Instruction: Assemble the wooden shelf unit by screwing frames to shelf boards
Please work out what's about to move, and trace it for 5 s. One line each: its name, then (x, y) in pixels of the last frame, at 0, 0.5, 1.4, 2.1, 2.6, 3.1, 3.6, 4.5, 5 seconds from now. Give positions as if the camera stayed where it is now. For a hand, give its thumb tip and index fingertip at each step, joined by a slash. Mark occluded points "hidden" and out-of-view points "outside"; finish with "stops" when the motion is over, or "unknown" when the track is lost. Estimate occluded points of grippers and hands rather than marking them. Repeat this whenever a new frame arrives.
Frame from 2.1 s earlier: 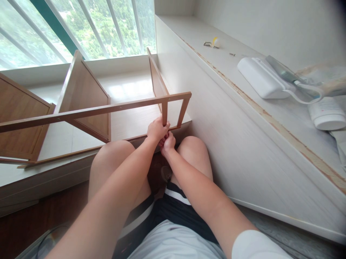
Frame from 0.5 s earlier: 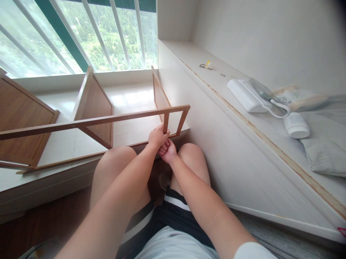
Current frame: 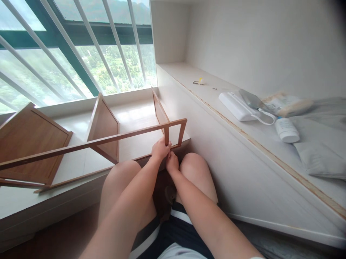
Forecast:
partly assembled wooden shelf unit: (104, 132) (104, 132) (104, 131) (103, 135) (100, 140) (101, 138) (100, 137) (101, 138) (92, 140)
left hand: (170, 142)/(168, 141) (169, 142)/(168, 142) (169, 142)/(167, 142) (157, 159)/(152, 155) (101, 174)/(101, 171) (113, 159)/(112, 154) (89, 167)/(85, 163) (26, 189)/(27, 184) (67, 230)/(75, 223)
right hand: (169, 152)/(166, 156) (169, 151)/(167, 155) (170, 148)/(170, 156) (168, 156)/(169, 164) (173, 151)/(170, 150) (173, 140)/(168, 136) (171, 143)/(170, 136) (171, 146)/(169, 141) unknown

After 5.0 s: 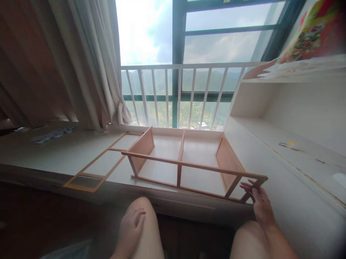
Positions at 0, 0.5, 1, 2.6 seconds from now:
partly assembled wooden shelf unit: (178, 159) (176, 159) (170, 159) (187, 151)
small metal hex key: hidden (250, 198) (250, 209) (235, 233)
left hand: (144, 217)/(146, 216) (146, 211)/(146, 212) (149, 208)/(150, 209) (148, 209)/(150, 210)

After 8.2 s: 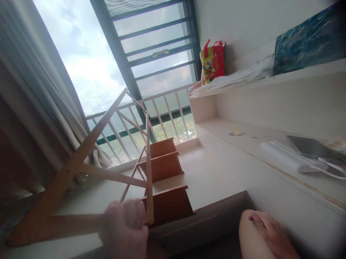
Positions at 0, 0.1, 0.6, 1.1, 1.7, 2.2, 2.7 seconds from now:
ladder-shaped wooden side frame: (116, 155) (130, 154) (167, 164) (191, 170) (187, 174) (186, 172) (182, 171)
left hand: (124, 204)/(122, 228) (136, 200)/(138, 223) unknown

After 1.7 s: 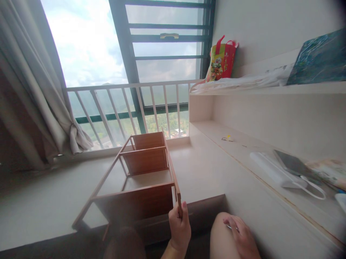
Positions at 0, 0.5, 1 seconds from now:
left hand: (185, 205)/(184, 219) (178, 201)/(181, 205) (173, 202)/(174, 206)

